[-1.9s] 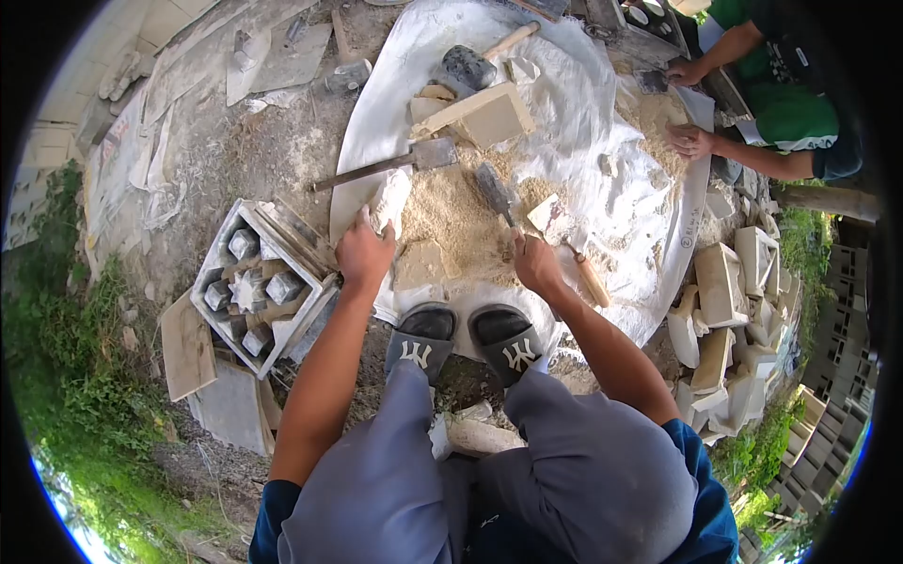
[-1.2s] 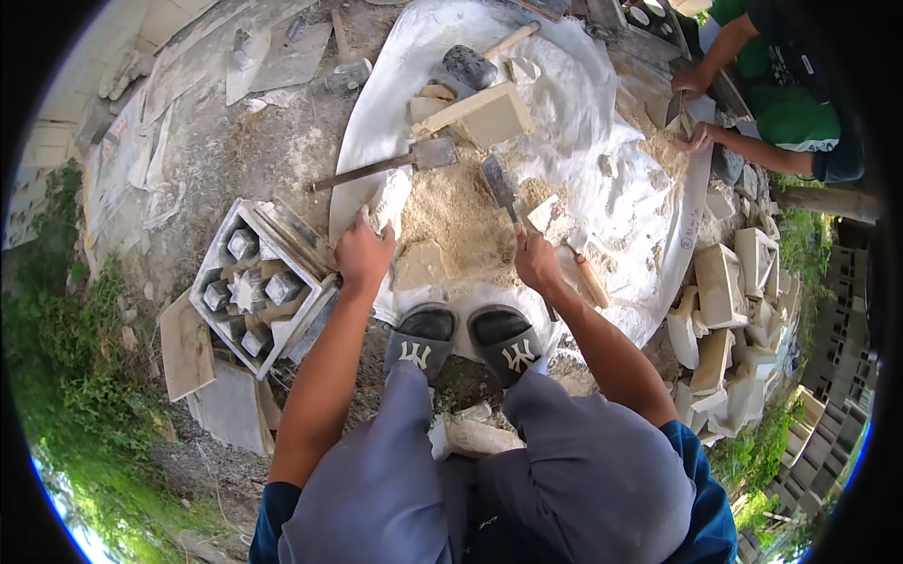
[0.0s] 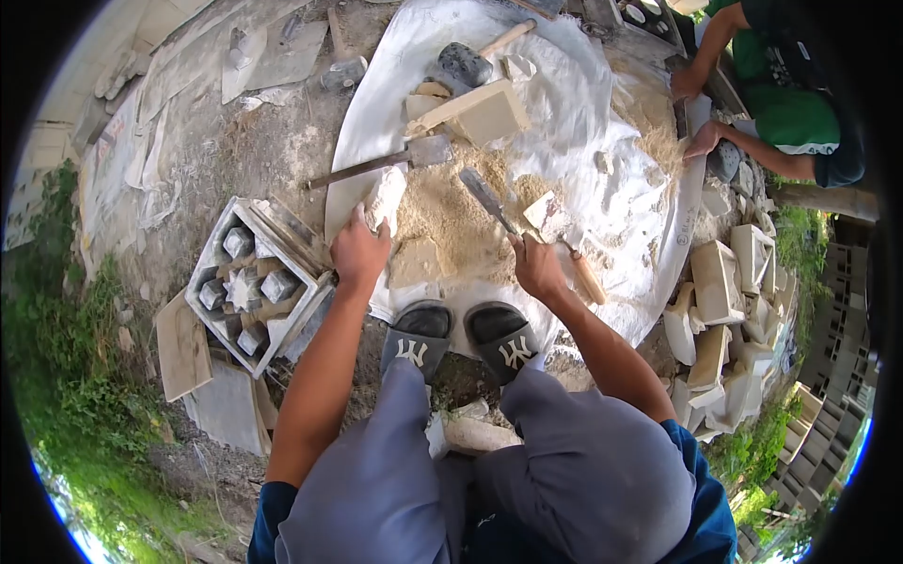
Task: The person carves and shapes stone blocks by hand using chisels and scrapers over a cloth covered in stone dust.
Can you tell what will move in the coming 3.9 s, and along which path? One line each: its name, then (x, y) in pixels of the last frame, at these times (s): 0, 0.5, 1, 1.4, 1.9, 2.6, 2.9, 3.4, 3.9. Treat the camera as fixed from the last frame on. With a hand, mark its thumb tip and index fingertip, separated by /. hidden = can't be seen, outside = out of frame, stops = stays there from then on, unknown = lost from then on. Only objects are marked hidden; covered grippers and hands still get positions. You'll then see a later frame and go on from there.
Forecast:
wide flat steel chisel with grey handle: (502, 219) (489, 213) (487, 216) (484, 217) (480, 213) (469, 227) (462, 230) (451, 237) (455, 245)
right hand: (511, 239)/(522, 252) (499, 234)/(513, 242) (494, 236)/(504, 243) (491, 234)/(505, 244) (490, 241)/(502, 244) (482, 248)/(495, 251) (474, 253)/(487, 260) (473, 256)/(488, 259) (476, 266)/(489, 269)

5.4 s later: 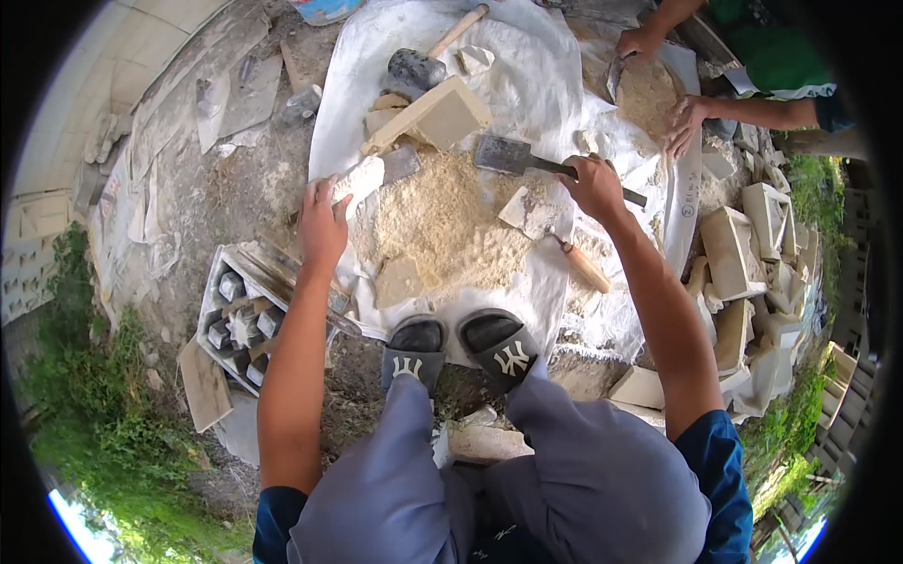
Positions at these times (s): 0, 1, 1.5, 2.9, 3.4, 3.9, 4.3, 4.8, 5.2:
wooden-handled square trowel: (550, 234) (551, 233) (533, 238) (432, 264) (460, 239) (476, 239) (483, 236) (483, 236) (494, 225)
rough white stone chunk: (357, 182) (357, 215) (350, 199) (356, 202) (360, 192) (341, 166) (330, 182) stops
flat beige stone fragment: (398, 281) (389, 245) (385, 228) (378, 225) (376, 206) (358, 180) (367, 218) stops
left hand: (349, 195)/(333, 175) (394, 269)/(377, 218) (373, 252)/(368, 194) (336, 242)/(322, 240) (371, 223)/(360, 173) (354, 192)/(344, 148) (358, 269)/(314, 228) (361, 294)/(322, 243) (336, 270)/(318, 261)
right hand: (556, 179)/(568, 175) (563, 253)/(569, 245) (555, 260)/(556, 250) (457, 269)/(439, 260) (481, 252)/(468, 236) (497, 251)/(488, 234) (505, 250)/(497, 236) (501, 251)/(496, 236) (513, 241)/(508, 228)

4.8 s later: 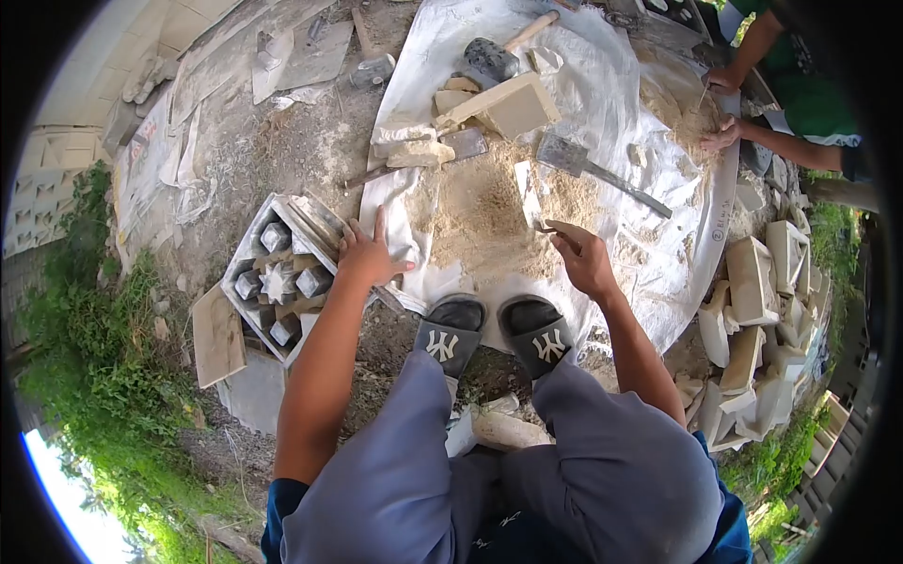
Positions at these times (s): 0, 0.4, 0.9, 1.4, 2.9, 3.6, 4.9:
wooden-handled square trowel: (539, 224) (551, 216) (551, 226) (554, 226) (573, 222) (571, 205) (541, 213)
left hand: (407, 264)/(374, 207) (384, 237)/(365, 226) (390, 239)/(371, 224) (431, 217)/(409, 173) (447, 236)/(430, 191) (491, 242)/(506, 216) (467, 207)/(464, 201)
right hand: (555, 241)/(551, 226) (568, 233)/(563, 221) (566, 240)/(560, 227) (568, 241)/(571, 218) (566, 251)/(573, 227) (570, 242)/(578, 212) (542, 247)/(539, 221)

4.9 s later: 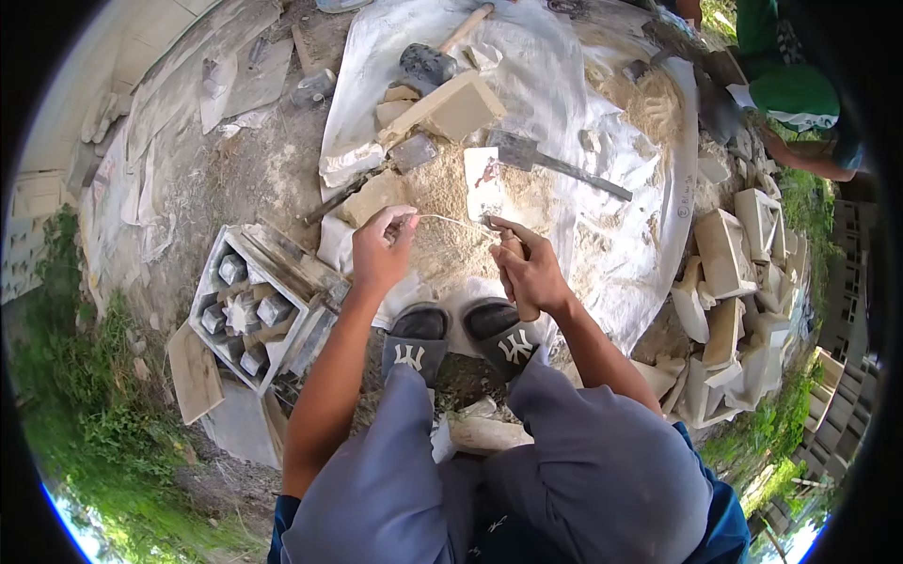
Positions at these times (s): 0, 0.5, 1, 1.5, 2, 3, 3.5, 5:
wooden-handled square trowel: (490, 214) (687, 182) (532, 210) (477, 217) (493, 227) (502, 229) (458, 234) (484, 236)
left hand: (414, 218)/(410, 211) (423, 233)/(417, 220) (414, 260)/(402, 233) (434, 257)/(407, 221) (434, 257)/(409, 221) (433, 276)/(410, 237) stops
right hand: (494, 249)/(489, 222) (652, 203)/(695, 186) (531, 245)/(539, 210) (480, 249)/(483, 223) (492, 255)/(496, 227) (507, 267)/(508, 237) (480, 252)/(481, 252) (508, 246)/(516, 245)

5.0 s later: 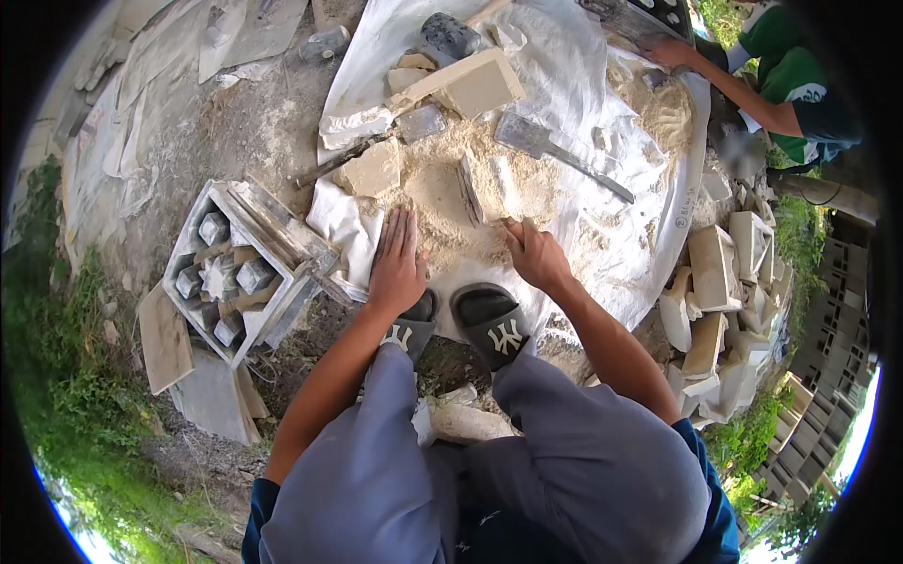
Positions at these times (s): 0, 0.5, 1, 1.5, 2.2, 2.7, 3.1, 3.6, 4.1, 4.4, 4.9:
wooden-handled square trowel: (485, 219) (486, 209) (467, 214) (454, 217) (456, 213) (457, 208) (463, 211) (468, 206) (478, 213) (524, 207) (566, 257)
right hand: (509, 232)/(516, 233) (505, 223)/(513, 222) (488, 225)/(495, 221) (474, 228)/(493, 225) (476, 226)/(490, 225) (478, 224)/(489, 222) (481, 225)/(490, 220) (484, 223)/(496, 217) (494, 223)/(511, 229) (556, 236)/(560, 214) (585, 282)/(576, 264)

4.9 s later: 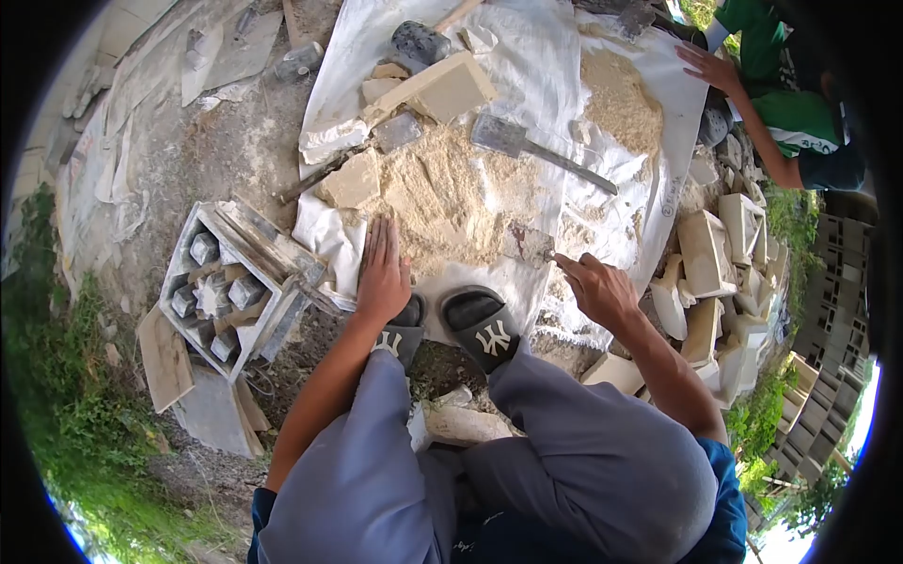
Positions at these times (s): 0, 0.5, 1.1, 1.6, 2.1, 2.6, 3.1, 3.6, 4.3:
wide flat chisel with dark rusty handle: (354, 152) (354, 152) (354, 152) (354, 152) (356, 150) (358, 152) (331, 155) (294, 79) (323, 86)
wooden-handled square trowel: (549, 254) (511, 203) (481, 141) (475, 174) (469, 177) (476, 179) (493, 182) (477, 171) (485, 172)
right hand: (570, 277)/(560, 259) (556, 235)/(529, 207) (491, 181)/(489, 150) (490, 215)/(486, 182) (483, 220)/(475, 190) (487, 220)/(483, 190) (501, 223)/(501, 196) (487, 210)/(489, 185) (490, 208)/(494, 184)

